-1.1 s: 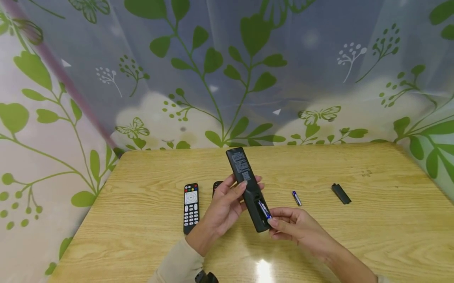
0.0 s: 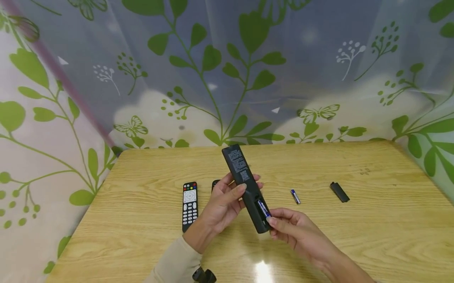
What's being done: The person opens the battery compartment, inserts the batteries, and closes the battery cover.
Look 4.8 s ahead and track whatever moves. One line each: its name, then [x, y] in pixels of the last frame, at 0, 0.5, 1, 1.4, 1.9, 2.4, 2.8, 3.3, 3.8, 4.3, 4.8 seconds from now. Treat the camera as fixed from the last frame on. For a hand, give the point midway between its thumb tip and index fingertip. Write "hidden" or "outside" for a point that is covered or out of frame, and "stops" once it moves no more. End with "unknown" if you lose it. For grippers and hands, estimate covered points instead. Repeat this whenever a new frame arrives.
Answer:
blue and silver battery: [295, 197] [295, 197] [295, 197] [295, 197] [295, 197] [295, 197] [294, 193] [287, 190] [266, 203] [260, 209] [265, 216]
right hand: [266, 214] [265, 213] [262, 211] [262, 211] [264, 211] [291, 188] [289, 192] [282, 187] [262, 202] stops

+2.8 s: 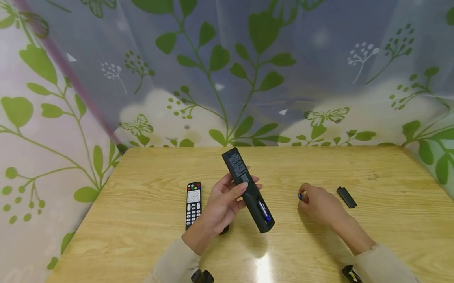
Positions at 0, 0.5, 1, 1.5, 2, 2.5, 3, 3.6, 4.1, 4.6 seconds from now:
long black remote control: [248, 190] [248, 190] [251, 192] [253, 195] stops
blue and silver battery: [264, 211] [265, 212] [267, 211] [268, 219] [269, 222] [270, 223] [272, 223] [272, 223] hidden hidden
blue and silver battery: [300, 197] [294, 194] [273, 207] [267, 213] [272, 220] [274, 223] [276, 224] [275, 222] [274, 223] [272, 218]
left hand: [247, 174] [247, 174] [250, 175] [252, 178] stops
right hand: [295, 195] [288, 190] [268, 205] [264, 205] [265, 204] [261, 210] [262, 208] [261, 206] [262, 207] [262, 210]

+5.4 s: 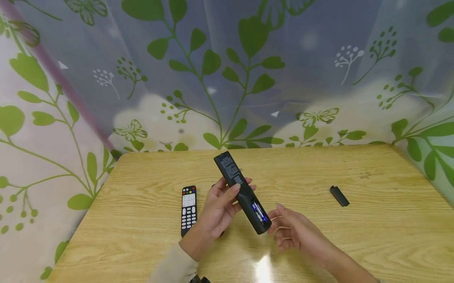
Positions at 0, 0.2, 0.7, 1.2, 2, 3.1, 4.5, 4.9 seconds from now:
black battery cover: [339, 196] [339, 196] [338, 194] [336, 197] [313, 193] [259, 212] [262, 217] [262, 218]
right hand: [271, 207] [301, 194] [324, 186] [325, 192] [304, 183] [256, 207] [257, 210] [258, 212]

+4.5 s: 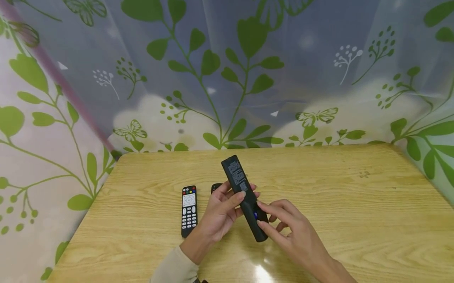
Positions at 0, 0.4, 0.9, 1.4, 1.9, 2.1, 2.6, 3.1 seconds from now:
long black remote control: [245, 198] [247, 199] [247, 198] [250, 200] [249, 199] [247, 194] [249, 193] [253, 190]

